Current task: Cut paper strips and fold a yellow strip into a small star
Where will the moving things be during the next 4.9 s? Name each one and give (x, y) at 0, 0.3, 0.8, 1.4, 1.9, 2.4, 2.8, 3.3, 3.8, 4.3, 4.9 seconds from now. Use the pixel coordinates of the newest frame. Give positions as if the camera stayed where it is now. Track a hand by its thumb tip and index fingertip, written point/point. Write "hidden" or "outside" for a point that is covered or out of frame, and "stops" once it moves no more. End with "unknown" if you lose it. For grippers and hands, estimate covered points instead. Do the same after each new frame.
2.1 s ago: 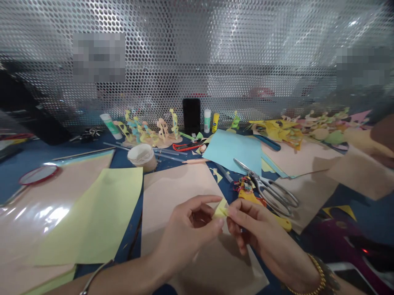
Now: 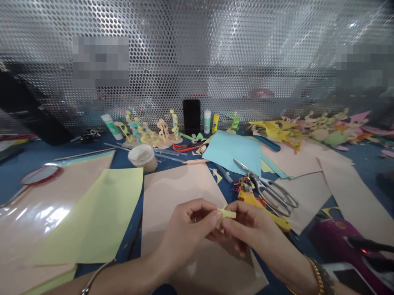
yellow paper strip: (224, 215) (223, 214) (218, 213) (216, 211) (218, 212) (219, 212) (218, 213) (219, 211) (218, 211) (221, 217) (223, 214)
left hand: (222, 211)/(224, 218) (221, 211)/(223, 218) (216, 208)/(216, 215) (216, 205)/(214, 213) (217, 204)/(215, 213) (216, 206)/(215, 215) (217, 207)/(215, 214) (216, 206)/(214, 214) (215, 204)/(213, 213) (223, 217)/(222, 223) (221, 217)/(221, 222)
right hand: (219, 217)/(223, 224) (220, 215)/(225, 225) (224, 211)/(223, 220) (224, 216)/(222, 225) (231, 211)/(233, 227) (234, 206)/(238, 234) (234, 208)/(222, 214) (227, 219)/(219, 229) (229, 214)/(234, 235) (221, 214)/(224, 228) (218, 218)/(223, 228)

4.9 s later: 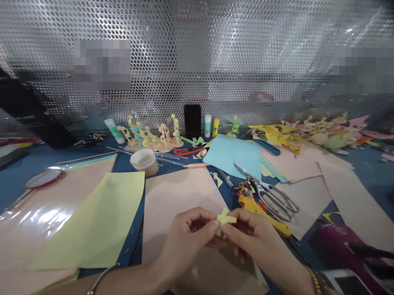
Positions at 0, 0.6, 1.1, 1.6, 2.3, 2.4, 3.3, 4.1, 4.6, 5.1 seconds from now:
left hand: (222, 222)/(222, 227) (224, 222)/(222, 225) (225, 226)/(223, 215) (224, 222)/(221, 224) (220, 228)/(220, 217) (218, 225)/(220, 217) (221, 219)/(221, 225) (222, 218)/(222, 222) (221, 216)/(221, 223) (218, 211)/(219, 229)
right hand: (219, 223)/(224, 233) (221, 222)/(225, 230) (226, 212)/(231, 228) (227, 212)/(231, 228) (225, 212)/(230, 229) (224, 213)/(231, 231) (223, 215)/(225, 230) (221, 221)/(225, 233) (225, 213)/(230, 232) (226, 212)/(231, 230)

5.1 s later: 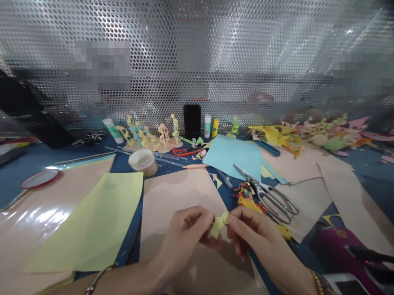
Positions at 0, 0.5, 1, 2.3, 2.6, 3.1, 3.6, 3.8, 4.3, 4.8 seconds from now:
left hand: (217, 213)/(218, 231) (218, 215)/(217, 232) (219, 219)/(217, 231) (222, 223)/(221, 226) (223, 223)/(221, 228) (222, 219)/(223, 226) (222, 222)/(221, 229) (223, 224)/(223, 228) (222, 222)/(220, 230) (216, 213)/(222, 227)
right hand: (225, 215)/(230, 233) (225, 214)/(229, 232) (221, 221)/(228, 232) (226, 214)/(226, 228) (224, 217)/(227, 231) (226, 214)/(227, 228) (225, 213)/(227, 229) (226, 214)/(228, 229) (223, 224)/(226, 231) (226, 223)/(223, 230)

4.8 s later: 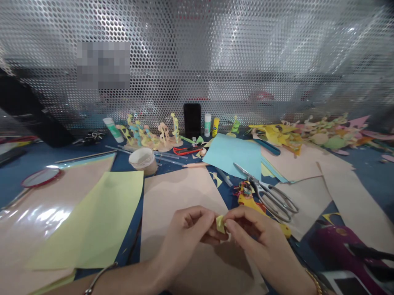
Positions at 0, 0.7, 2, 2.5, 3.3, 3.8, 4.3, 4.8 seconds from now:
yellow paper strip: (220, 224) (224, 226) (224, 224) (222, 230) (220, 230) (219, 228) (207, 208) (209, 212)
left hand: (216, 211)/(222, 225) (225, 222)/(227, 229) (224, 223)/(226, 226) (220, 228)/(221, 231) (227, 231)/(217, 239) (222, 229)/(217, 239) (209, 205)/(209, 214) (211, 212)/(211, 219)
right hand: (226, 221)/(223, 228) (225, 218)/(226, 225) (223, 216)/(225, 226) (221, 223)/(226, 231) (216, 227)/(223, 231) (216, 224)/(221, 229) (213, 200)/(209, 204) (209, 202)/(211, 213)

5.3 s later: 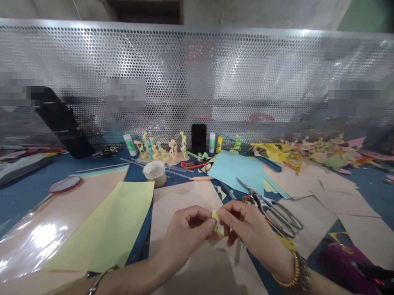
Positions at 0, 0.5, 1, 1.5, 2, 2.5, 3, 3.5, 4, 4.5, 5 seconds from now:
yellow paper strip: (217, 220) (216, 221) (215, 217) (217, 222) (220, 215) (214, 215) (212, 217) stops
left hand: (218, 221)/(217, 226) (213, 214)/(213, 223) (213, 213)/(212, 223) (213, 218)/(214, 225) (214, 221)/(216, 226) (216, 216)/(215, 224) (213, 212)/(212, 222) (212, 209)/(211, 217) (212, 208)/(210, 216) (210, 207)/(209, 219) (212, 207)/(209, 223)
right hand: (216, 208)/(219, 223) (218, 209)/(221, 225) (218, 213)/(218, 222) (216, 221)/(215, 217) (214, 218)/(216, 221) (212, 221)/(219, 227) (215, 213)/(219, 230) (213, 217)/(219, 228) (214, 219)/(218, 228) (214, 224)/(215, 228) (215, 219)/(217, 227)

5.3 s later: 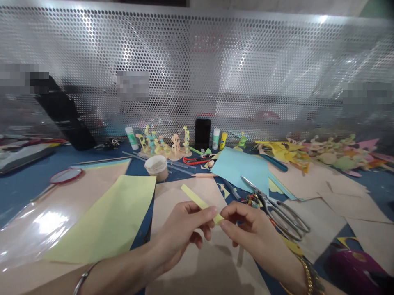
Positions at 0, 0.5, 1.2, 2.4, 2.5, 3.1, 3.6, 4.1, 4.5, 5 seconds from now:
yellow paper strip: (216, 217) (219, 208) (221, 216) (219, 217) (219, 216) (219, 213) (222, 213) (222, 215) stops
left hand: (219, 207)/(213, 223) (218, 225)/(213, 226) (221, 216)/(219, 216) (218, 210)/(218, 214) (218, 209)/(218, 216) (217, 212)/(216, 203) (220, 218)/(220, 208) (222, 220)/(220, 209) (222, 223)/(219, 214) (220, 215)/(218, 217)
right hand: (220, 220)/(219, 227) (222, 210)/(226, 221) (222, 218)/(222, 225) (218, 211)/(219, 224) (219, 211)/(220, 224) (221, 209)/(223, 225) (225, 208)/(226, 225) (225, 209)/(227, 227) (223, 210)/(226, 226) (221, 214)/(221, 221)

